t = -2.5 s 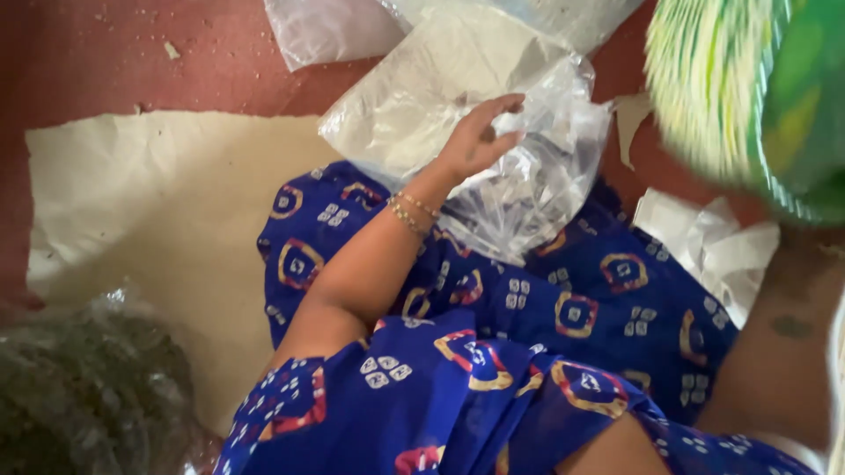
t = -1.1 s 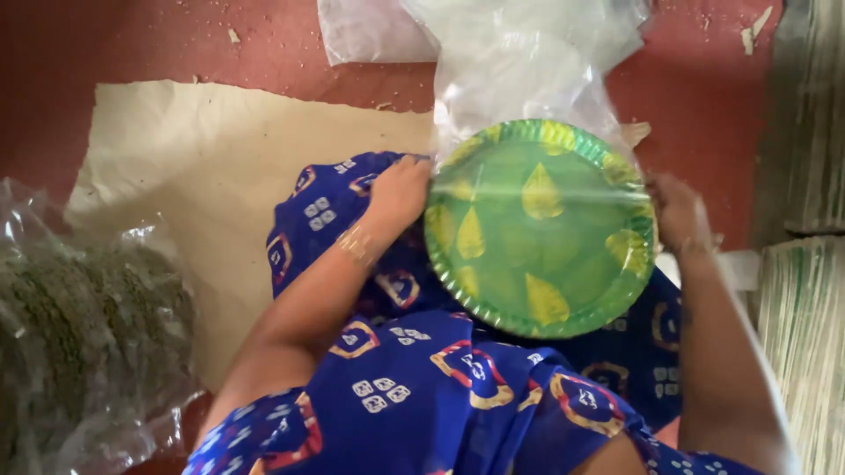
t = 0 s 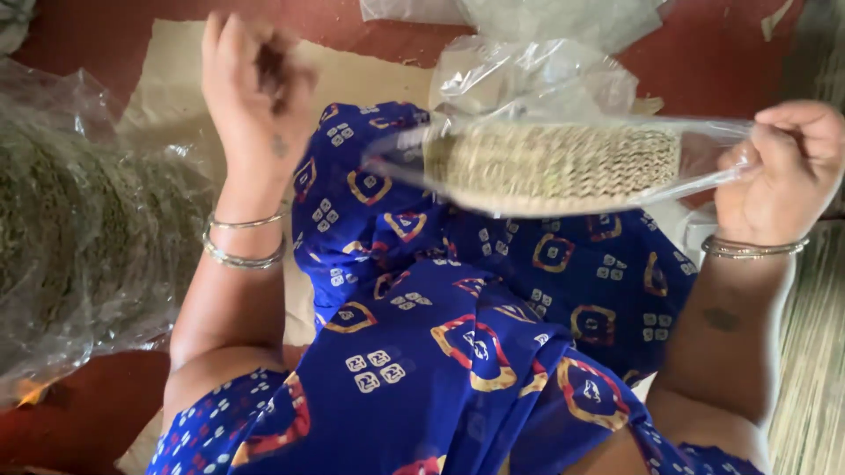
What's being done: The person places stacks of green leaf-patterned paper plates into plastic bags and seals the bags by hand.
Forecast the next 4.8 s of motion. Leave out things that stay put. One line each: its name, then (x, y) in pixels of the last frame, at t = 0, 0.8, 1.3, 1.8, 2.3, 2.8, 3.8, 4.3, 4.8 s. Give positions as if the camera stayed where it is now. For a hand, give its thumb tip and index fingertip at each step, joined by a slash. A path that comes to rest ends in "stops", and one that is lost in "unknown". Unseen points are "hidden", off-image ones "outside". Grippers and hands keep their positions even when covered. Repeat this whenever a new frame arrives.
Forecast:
clear plastic bag: (535, 82) (515, 140) (517, 121) (505, 119) (504, 120) (516, 128) (563, 143) (570, 182) (617, 193)
right hand: (760, 133)/(775, 127) (561, 164)/(578, 142) (520, 192)/(526, 174) (517, 191)/(526, 173) (519, 193)/(528, 182) (524, 214)/(534, 208) (550, 228)/(547, 223) (631, 209)/(621, 221) (644, 243)/(657, 240)

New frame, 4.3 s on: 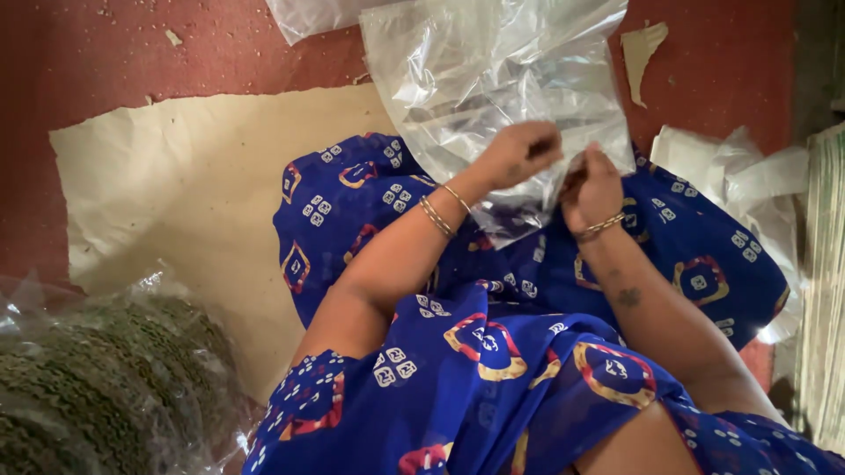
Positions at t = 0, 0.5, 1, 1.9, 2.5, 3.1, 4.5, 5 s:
clear plastic bag: (508, 145) (548, 142) (530, 137) (491, 133) (484, 142) stops
left hand: (557, 158)/(550, 150) (509, 102)/(505, 89) (497, 125)/(496, 111) (511, 182)/(522, 132) (496, 210)/(510, 164) stops
right hand: (587, 147)/(583, 161) (608, 175)/(619, 169) (528, 206)/(533, 143) (529, 189)/(538, 152) (509, 211)/(520, 163) (509, 205)/(519, 157) stops

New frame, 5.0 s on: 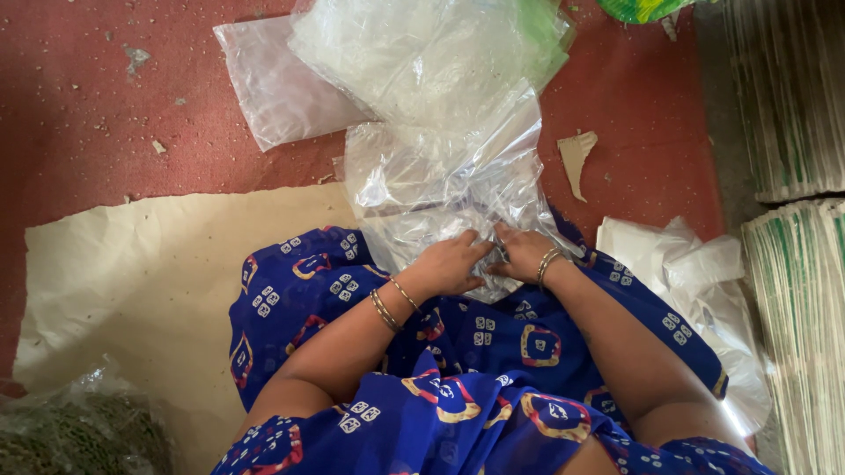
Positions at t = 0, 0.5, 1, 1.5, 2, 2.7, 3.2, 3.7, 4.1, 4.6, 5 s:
clear plastic bag: (467, 220) (467, 220) (467, 218) (467, 219) (466, 219) (467, 219) (466, 219) (466, 219) (467, 219) (466, 218) (496, 238)
left hand: (481, 285)/(492, 244) (481, 285)/(492, 243) (480, 284)/(491, 243) (479, 285)/(490, 243) (480, 285)/(491, 243) (480, 286)/(491, 244) (480, 286)/(491, 244) (479, 286)/(490, 245) (480, 286)/(491, 244) (484, 279)/(494, 240) (493, 246)/(488, 209)
right hand: (489, 272)/(498, 227) (490, 271)/(498, 228) (488, 270)/(497, 223) (488, 271)/(497, 227) (488, 271)/(498, 231) (488, 270)/(497, 227) (488, 270)/(497, 227) (487, 271)/(496, 226) (488, 270)/(498, 229) (491, 270)/(500, 226) (751, 163)/(732, 179)

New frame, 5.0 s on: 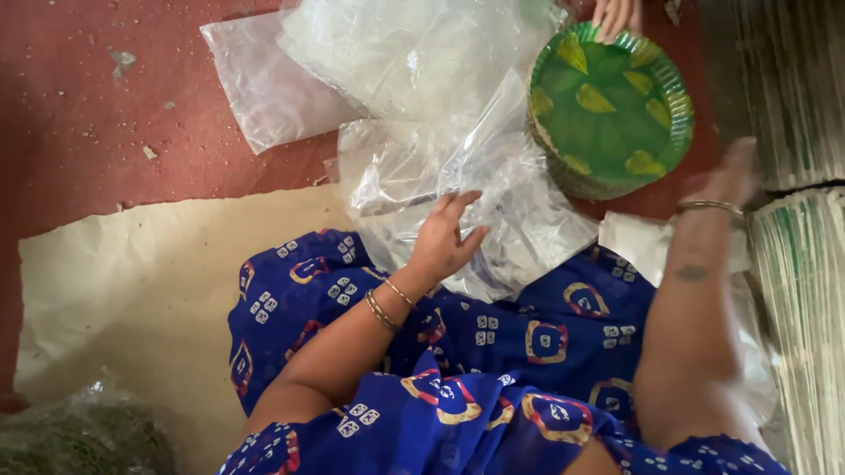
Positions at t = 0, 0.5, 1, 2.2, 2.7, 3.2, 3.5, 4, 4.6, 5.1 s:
stack of green leaf-patterned paper plates: (610, 112) (644, 86) (686, 141) (523, 246) (497, 209) (512, 241) (509, 226) (480, 254) (476, 208) (462, 261)
clear plastic bag: (488, 224) (496, 232) (509, 218) (531, 258) (509, 231) (525, 263) (525, 252) (494, 272) (494, 203) (486, 248)
left hand: (485, 232)/(479, 195) (489, 230)/(484, 196) (471, 175)/(483, 161) (401, 212)/(399, 208) (381, 196)/(384, 191) (415, 263)/(411, 265) (427, 256)/(412, 250) (404, 316)/(396, 314) (331, 224)/(329, 219) (248, 331)/(209, 268)
right hand: (741, 137)/(724, 155) (680, 148)/(675, 148) (802, 226)/(777, 210) (613, 197)/(625, 197) (606, 157)/(603, 160) (609, 189)/(612, 189) (602, 183)/(620, 192) (599, 322)/(603, 305) (665, 176)/(663, 187) (669, 214)/(674, 216)

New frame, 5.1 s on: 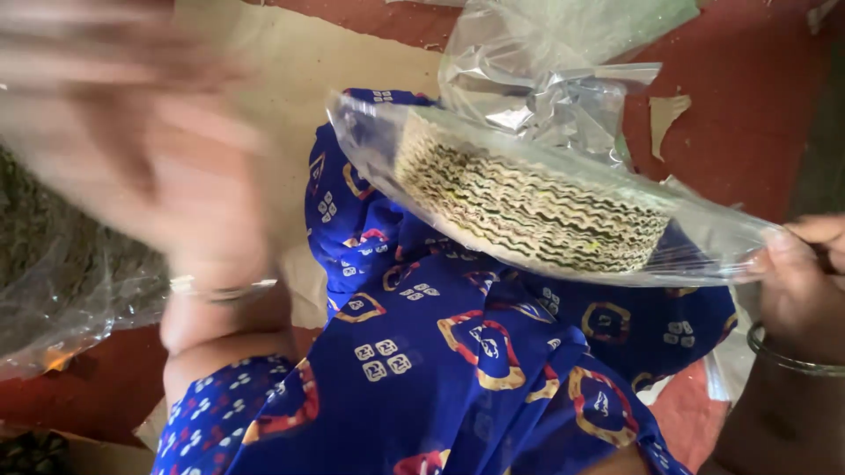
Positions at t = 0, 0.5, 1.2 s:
stack of green leaf-patterned paper plates: (535, 198) (576, 181) outside
clear plastic bag: (548, 198) (583, 193) (456, 38)
left hand: (318, 162)/(299, 60) (524, 244)/(591, 244) (349, 48)/(374, 6)
right hand: (777, 240)/(780, 245) (750, 238)/(765, 244) (579, 151)/(589, 146)

